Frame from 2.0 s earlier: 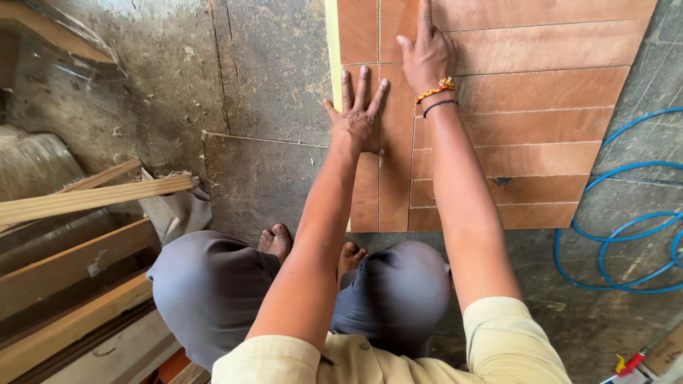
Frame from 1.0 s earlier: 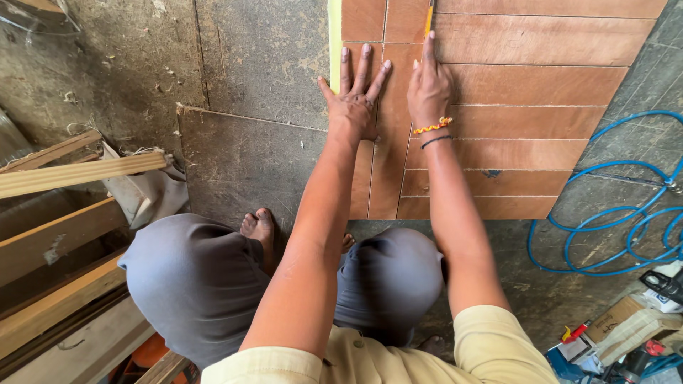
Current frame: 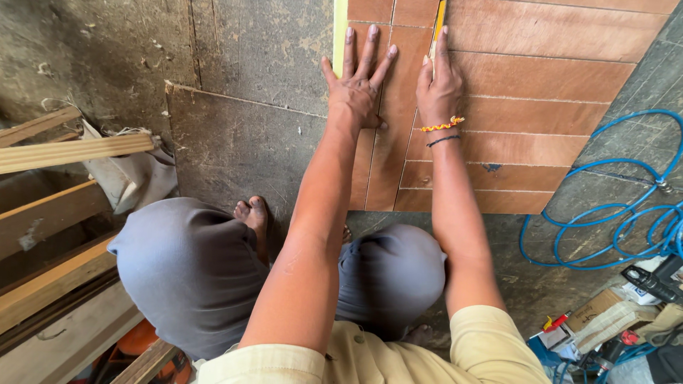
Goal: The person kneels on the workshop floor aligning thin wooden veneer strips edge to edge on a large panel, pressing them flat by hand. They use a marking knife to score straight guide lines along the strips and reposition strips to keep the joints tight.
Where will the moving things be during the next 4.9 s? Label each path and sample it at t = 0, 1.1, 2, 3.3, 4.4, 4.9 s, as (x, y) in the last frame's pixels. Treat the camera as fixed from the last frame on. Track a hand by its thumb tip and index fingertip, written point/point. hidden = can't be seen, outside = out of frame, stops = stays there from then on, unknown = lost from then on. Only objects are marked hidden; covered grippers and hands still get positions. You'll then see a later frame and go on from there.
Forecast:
long blade knife with yellow band: (442, 9) (431, 76) (422, 138) (395, 221) (543, 183) (548, 181)
left hand: (385, 132)/(395, 43) (387, 131)/(397, 47) (386, 193)/(404, 143) unknown
right hand: (428, 61)/(446, 26) (416, 128)/(430, 106) (411, 184)/(422, 165) (393, 252)/(402, 239) (481, 201)/(482, 202) (487, 198)/(490, 198)

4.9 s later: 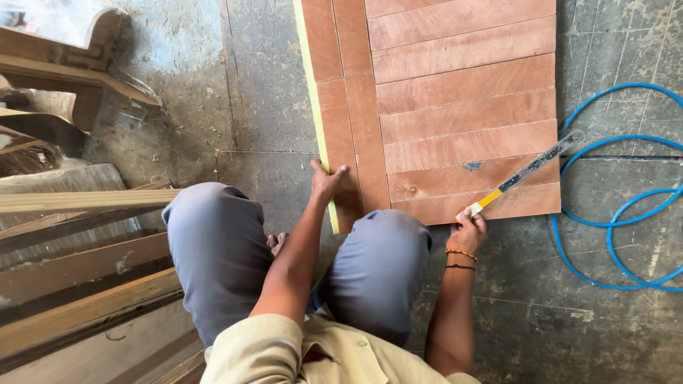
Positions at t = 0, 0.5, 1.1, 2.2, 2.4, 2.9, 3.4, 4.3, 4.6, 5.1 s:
long blade knife with yellow band: (518, 177) (502, 176) outside outside outside outside outside outside outside outside
left hand: (347, 166)/(322, 160) (346, 169)/(326, 165) outside outside outside outside outside stops
right hand: (467, 208)/(470, 207) (464, 212)/(466, 214) (477, 48)/(485, 50) outside outside outside outside outside outside outside

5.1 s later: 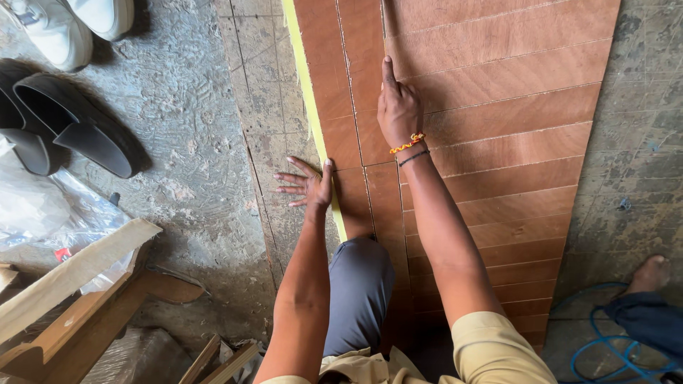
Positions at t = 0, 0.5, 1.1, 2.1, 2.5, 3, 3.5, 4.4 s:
long blade knife with yellow band: (384, 27) (387, 48) (393, 94) (408, 223) (406, 264) (413, 277) (419, 307) (425, 354)
left hand: (330, 159)/(288, 159) (332, 161)/(290, 160) (333, 164)/(290, 163) (329, 170)/(297, 162) (319, 184)/(289, 169) (376, 310)/(374, 285) (395, 356)/(396, 325) (409, 366)/(414, 356)
right hand: (386, 92)/(390, 62) (388, 99)/(391, 73) (392, 140)/(398, 118) (407, 259)/(412, 248) (404, 288)/(409, 280) (409, 290)/(414, 284) (416, 324)/(421, 320) (429, 380)/(430, 372)

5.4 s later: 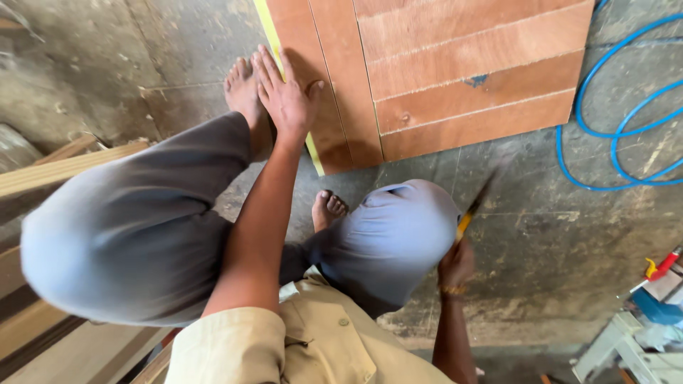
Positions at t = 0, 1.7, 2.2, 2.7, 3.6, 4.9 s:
long blade knife with yellow band: (477, 203) outside hidden hidden hidden hidden
left hand: (323, 85)/(278, 46) outside outside outside outside outside
right hand: (450, 241)/(452, 241) outside unknown

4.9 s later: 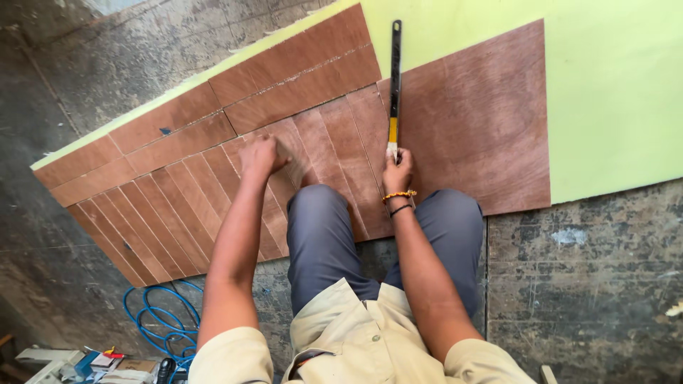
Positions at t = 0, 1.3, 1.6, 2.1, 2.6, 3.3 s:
long blade knife with yellow band: (395, 94) (389, 98) (387, 92) (378, 53) (365, 27) (369, 40)
left hand: (291, 158)/(273, 133) (354, 77)/(340, 27) (352, 73)/(336, 20) (352, 67)/(342, 15) (349, 74)/(339, 5) (351, 74)/(339, 2)
right hand: (388, 148)/(394, 149) (382, 148)/(390, 151) (377, 146)/(384, 150) (386, 91)/(388, 80) (380, 67)/(374, 42) (386, 87)/(378, 65)

